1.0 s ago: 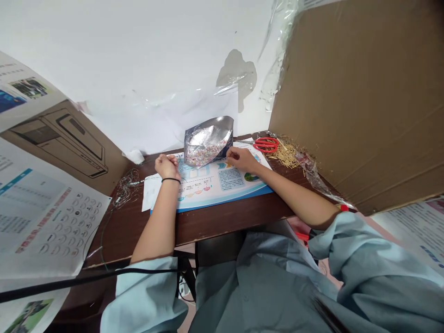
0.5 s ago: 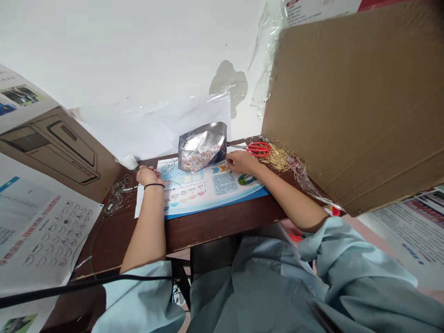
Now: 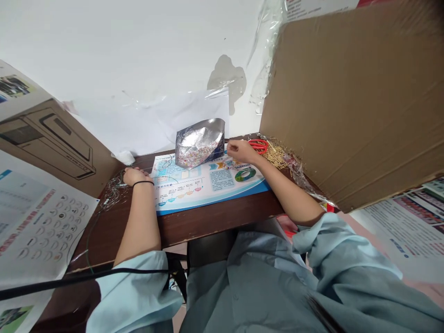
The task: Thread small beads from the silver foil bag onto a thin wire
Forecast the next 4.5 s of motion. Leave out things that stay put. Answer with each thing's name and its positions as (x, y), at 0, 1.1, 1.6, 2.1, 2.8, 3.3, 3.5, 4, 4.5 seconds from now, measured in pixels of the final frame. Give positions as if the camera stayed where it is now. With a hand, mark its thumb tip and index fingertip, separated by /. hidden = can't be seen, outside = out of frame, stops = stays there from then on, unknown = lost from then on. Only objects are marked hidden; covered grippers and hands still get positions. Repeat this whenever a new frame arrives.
thin beading wire: (187, 167) (208, 166) stops
right hand: (230, 153)/(230, 154) (209, 169)/(209, 169) (213, 163)/(212, 166) (212, 165)/(211, 167) (211, 165)/(207, 167) (212, 164)/(209, 165) stops

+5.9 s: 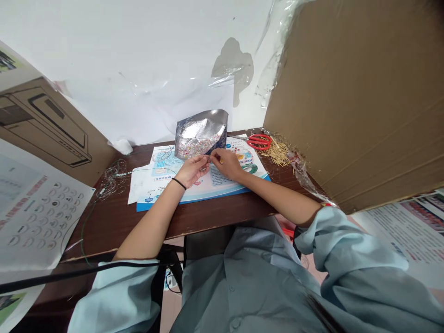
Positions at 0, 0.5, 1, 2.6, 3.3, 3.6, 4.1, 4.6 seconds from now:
thin beading wire: (210, 156) (209, 157) (207, 158) (193, 156) (198, 153) (212, 154) (208, 162) (211, 162)
right hand: (211, 157)/(211, 160) (211, 158)/(211, 161) (210, 161)/(207, 158) (233, 155)/(230, 156) (238, 152)/(235, 153) (233, 148)/(231, 150) (210, 164)/(209, 164) (215, 164)/(212, 166)

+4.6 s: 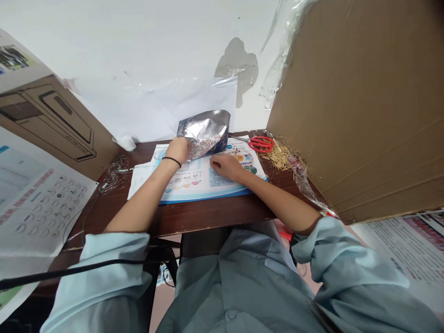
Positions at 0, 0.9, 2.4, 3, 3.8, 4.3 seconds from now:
thin beading wire: (211, 163) (212, 157) (210, 158) (210, 157) (208, 157) (205, 154)
left hand: (191, 150)/(188, 149) (207, 160)/(210, 157) (211, 162)/(208, 158) (211, 162)/(209, 158) (211, 158)/(209, 161) (190, 147)/(187, 150)
right hand: (214, 164)/(212, 167) (216, 155)/(214, 159) (213, 158)/(212, 161) (213, 158)/(213, 161) (211, 159)/(208, 159) (216, 153)/(217, 155)

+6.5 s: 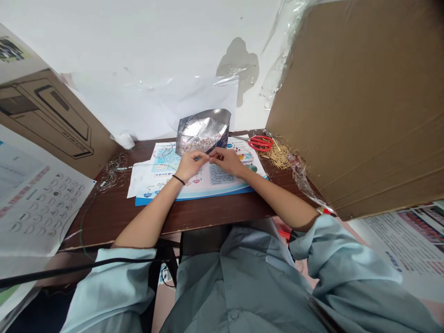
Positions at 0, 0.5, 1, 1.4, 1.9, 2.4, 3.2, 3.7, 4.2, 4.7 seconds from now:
left hand: (210, 156)/(209, 160) (210, 156)/(210, 159) (191, 155)/(192, 159) (191, 155)/(192, 159) (193, 150)/(193, 151) (210, 157)/(208, 156) stops

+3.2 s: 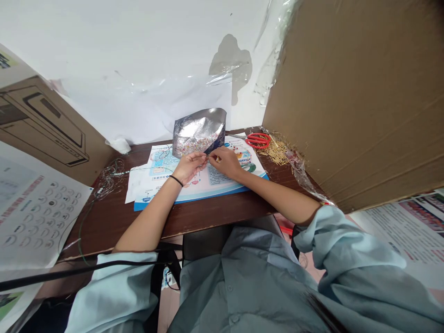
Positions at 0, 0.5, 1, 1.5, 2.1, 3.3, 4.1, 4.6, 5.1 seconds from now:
thin beading wire: (207, 155) (207, 155) (207, 156) (207, 156) (198, 151) (190, 155) (201, 143) (208, 156) (208, 165)
left hand: (208, 158)/(204, 156) (209, 159)/(205, 157) (209, 159)/(205, 158) (209, 156)/(205, 159) (174, 146)/(173, 147) (137, 154)/(134, 154) (168, 138)/(167, 144) (204, 155)/(204, 159) (189, 159)/(191, 160)
right hand: (211, 157)/(210, 161) (210, 157)/(209, 161) (209, 157)/(207, 157) (209, 157)/(206, 159) (215, 150)/(216, 152) (233, 138)/(235, 138) (232, 140)/(235, 146) (211, 161)/(211, 162) (210, 167)/(209, 168)

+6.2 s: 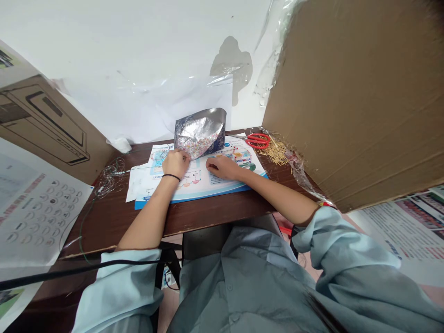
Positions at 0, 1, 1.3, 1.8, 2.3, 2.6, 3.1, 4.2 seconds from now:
thin beading wire: (207, 165) (208, 155) stops
left hand: (189, 159)/(191, 161) (208, 159)/(206, 155) stops
right hand: (209, 168)/(207, 170) (211, 156)/(211, 158) stops

